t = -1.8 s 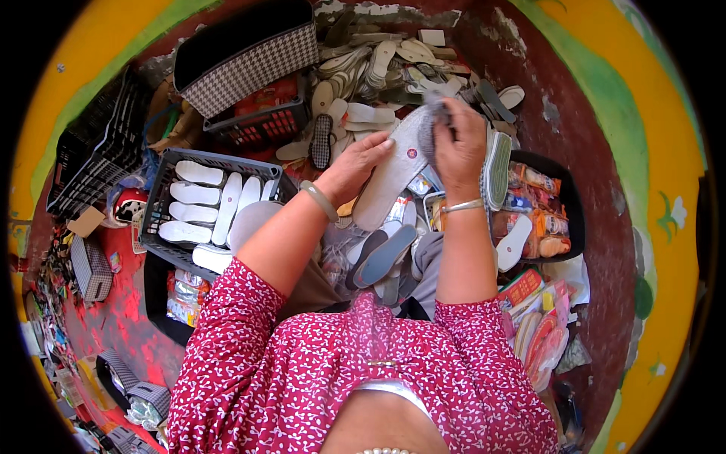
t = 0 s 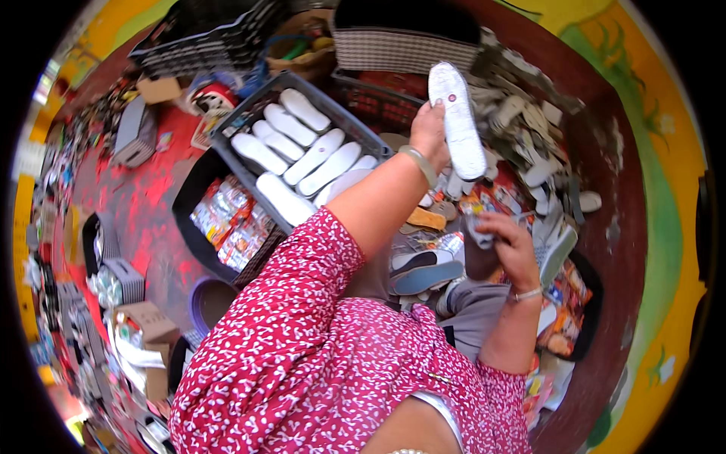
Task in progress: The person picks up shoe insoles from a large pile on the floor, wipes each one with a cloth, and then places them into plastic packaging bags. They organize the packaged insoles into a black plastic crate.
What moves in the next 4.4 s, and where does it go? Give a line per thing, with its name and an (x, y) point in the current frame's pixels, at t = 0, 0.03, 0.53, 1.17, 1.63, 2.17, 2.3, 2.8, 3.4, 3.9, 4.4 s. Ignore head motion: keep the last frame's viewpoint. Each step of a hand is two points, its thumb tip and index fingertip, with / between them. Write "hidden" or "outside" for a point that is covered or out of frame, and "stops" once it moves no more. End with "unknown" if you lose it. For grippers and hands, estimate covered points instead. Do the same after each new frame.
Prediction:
grey wiping cloth: (479, 241) (476, 246) (480, 252) (464, 240) (456, 237) (457, 234) (457, 232) (454, 234) (516, 247) (543, 298) (533, 294)
white insole stack with red sticker: (457, 119) (446, 115) (242, 131) (282, 125) (286, 122) (285, 121) (283, 120) (283, 121) (303, 118) stops
left hand: (441, 102)/(451, 99) (434, 96)/(444, 92) (236, 128)/(236, 119) (271, 131)/(270, 127) (277, 126)/(276, 125) (281, 127)/(269, 129) (285, 126)/(270, 120) (298, 133)/(284, 124) (325, 103)/(323, 100) (533, 191)/(537, 189) (514, 214)/(512, 210)
right hand: (498, 242)/(482, 227) (497, 250)/(480, 236) (495, 250)/(487, 229) (479, 245)/(468, 231) (474, 243)/(460, 228) (472, 243)/(459, 228) (472, 242)/(459, 227) (471, 243)/(456, 228) (549, 238)/(535, 239) (558, 279)/(559, 274) (548, 274)/(548, 271)

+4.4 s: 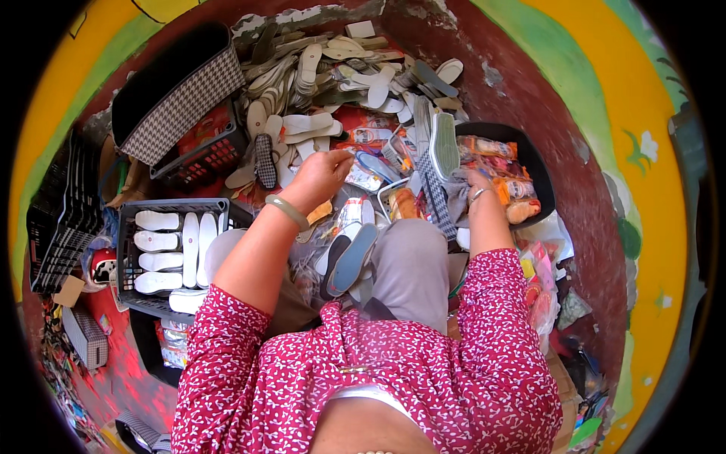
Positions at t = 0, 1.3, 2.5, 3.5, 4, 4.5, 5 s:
grey wiping cloth: (457, 195) (349, 171) hidden (342, 178) (378, 157) (362, 167) (343, 181)
white and green insole stack: (445, 144) (308, 143) (294, 116) (313, 122) (287, 127) (327, 132) (314, 138)
left hand: (351, 163)/(350, 159) (285, 129)/(302, 124) (282, 125)/(307, 115) (285, 123)/(295, 117) (274, 125)/(282, 118) (281, 125)/(301, 120) (291, 129)/(305, 125)
right hand: (455, 168)/(454, 166) (328, 139)/(323, 135) (300, 151)/(310, 139) (332, 130)/(337, 137) (369, 109)/(357, 102) (345, 121)/(333, 113) (322, 134)/(313, 124)

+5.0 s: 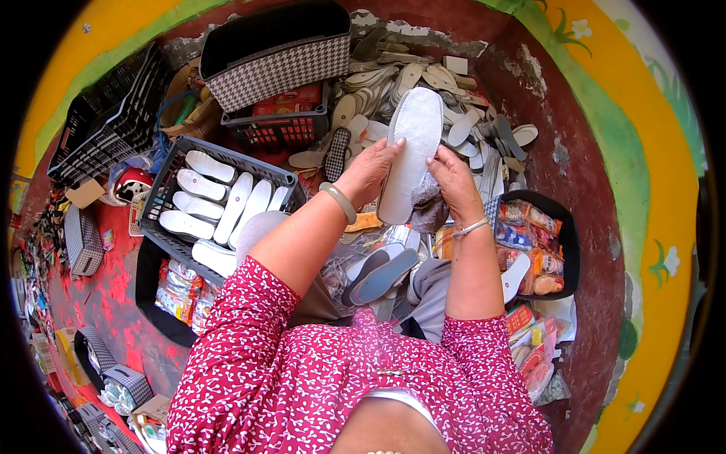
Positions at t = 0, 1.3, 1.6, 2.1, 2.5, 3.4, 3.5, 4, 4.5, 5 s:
grey wiping cloth: (429, 207) (479, 202) (452, 196) (419, 204) (408, 207) (427, 211) (434, 212) (461, 196) (432, 210) (404, 224)
white and green insole stack: (410, 155) (392, 144) (358, 145) (385, 161) (393, 168) (411, 166) (411, 168) (413, 190) (400, 162) (371, 133)
left hand: (401, 140)/(411, 141) (377, 120)/(395, 124) (367, 124)/(394, 125) (386, 141)/(407, 146) (398, 150)/(410, 159) (409, 155)/(415, 140) (410, 157)/(415, 142) (415, 171)/(424, 160) (396, 140)/(399, 134) (355, 119)/(365, 113)
right hand: (427, 158)/(420, 144) (494, 152)/(481, 145) (456, 151)/(447, 143) (416, 158)/(411, 153) (404, 159)/(408, 157) (424, 171)/(421, 171) (428, 170)/(426, 167) (467, 146)/(458, 142) (422, 161)/(414, 154) (386, 188)/(382, 173)

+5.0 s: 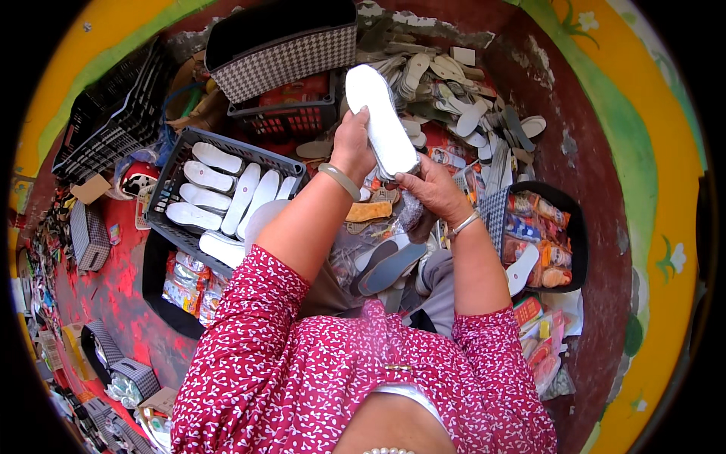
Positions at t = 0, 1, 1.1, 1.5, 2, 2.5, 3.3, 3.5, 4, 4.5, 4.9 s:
grey wiping cloth: (415, 213) (467, 117) (464, 124) (420, 137) (410, 237) (424, 139) (432, 200) (434, 153) (479, 157) (474, 143) (414, 161)
white and green insole stack: (381, 121) (421, 164) (418, 165) (408, 149) (373, 112) (401, 141) (371, 118) (389, 127) (428, 175) (425, 170) (401, 133)
left hand: (365, 108)/(375, 102) (426, 148)/(426, 125) (424, 147)/(424, 123) (408, 130)/(408, 105) (370, 100)/(372, 79) (398, 124)/(402, 105) (361, 103)/(364, 90) (383, 110)/(388, 94) (436, 161)/(442, 135) (434, 154)/(436, 126) (398, 116)/(401, 92)
right hand: (397, 176)/(393, 162) (475, 127)/(480, 108) (465, 131)/(469, 109) (431, 153)/(425, 144) (441, 221)/(428, 223) (434, 146)/(428, 134) (447, 185)/(437, 181) (449, 169)/(445, 155) (497, 145)/(495, 135) (484, 144)/(484, 136) (423, 176)/(419, 173)

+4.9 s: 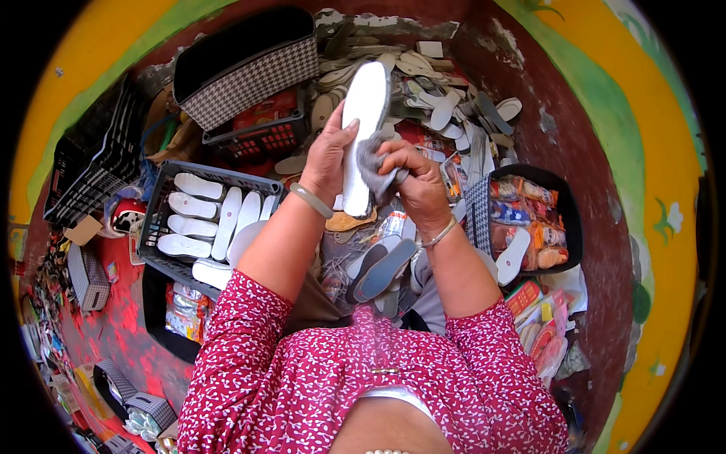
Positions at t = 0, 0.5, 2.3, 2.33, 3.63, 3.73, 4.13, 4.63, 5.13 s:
grey wiping cloth: (378, 166) (420, 168) (437, 116) (436, 115) (401, 141) (400, 130) (358, 154) (360, 206) (334, 168)
white and green insole stack: (364, 138) (386, 147) (395, 181) (393, 181) (357, 150) (367, 159) (352, 144) (326, 136) (320, 137)
left hand: (357, 122)/(359, 97) (385, 138)/(381, 112) (406, 166)/(410, 160) (405, 164)/(409, 159) (347, 126)/(365, 132) (358, 134)/(374, 142) (346, 128)/(359, 130) (314, 120)/(325, 125) (325, 125)/(335, 125)
right hand: (390, 179)/(384, 177) (434, 131)/(419, 126) (452, 135)/(447, 119) (450, 135)/(445, 118) (428, 125)/(427, 105) (416, 119)/(416, 98) (384, 163)/(364, 150) (375, 201)/(361, 200) (343, 203)/(323, 196)

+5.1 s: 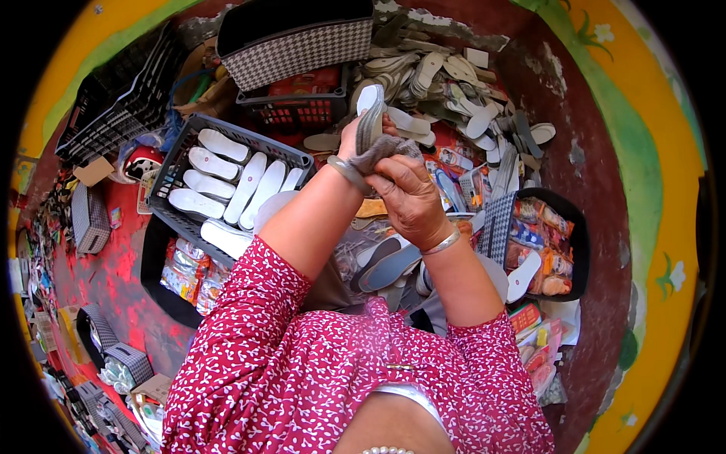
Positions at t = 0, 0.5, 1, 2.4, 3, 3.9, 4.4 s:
grey wiping cloth: (386, 152) (460, 193) (439, 210) (441, 216) (430, 224) (364, 229) (428, 229)
white and green insole stack: (369, 119) (400, 107) (432, 150) (407, 175) (400, 146) (308, 100) (192, 174)
left hand: (376, 108)/(386, 111) (387, 78)/(403, 82) (433, 136)/(421, 102) (420, 125)/(444, 142) (404, 105)/(425, 114) (320, 127)/(310, 112) (185, 180)/(181, 173)
right hand: (387, 189)/(370, 178) (486, 147)/(466, 154) (446, 155)/(444, 152) (437, 163)/(424, 169) (416, 174)/(405, 182) (347, 168)/(344, 142) (424, 189)/(423, 183)

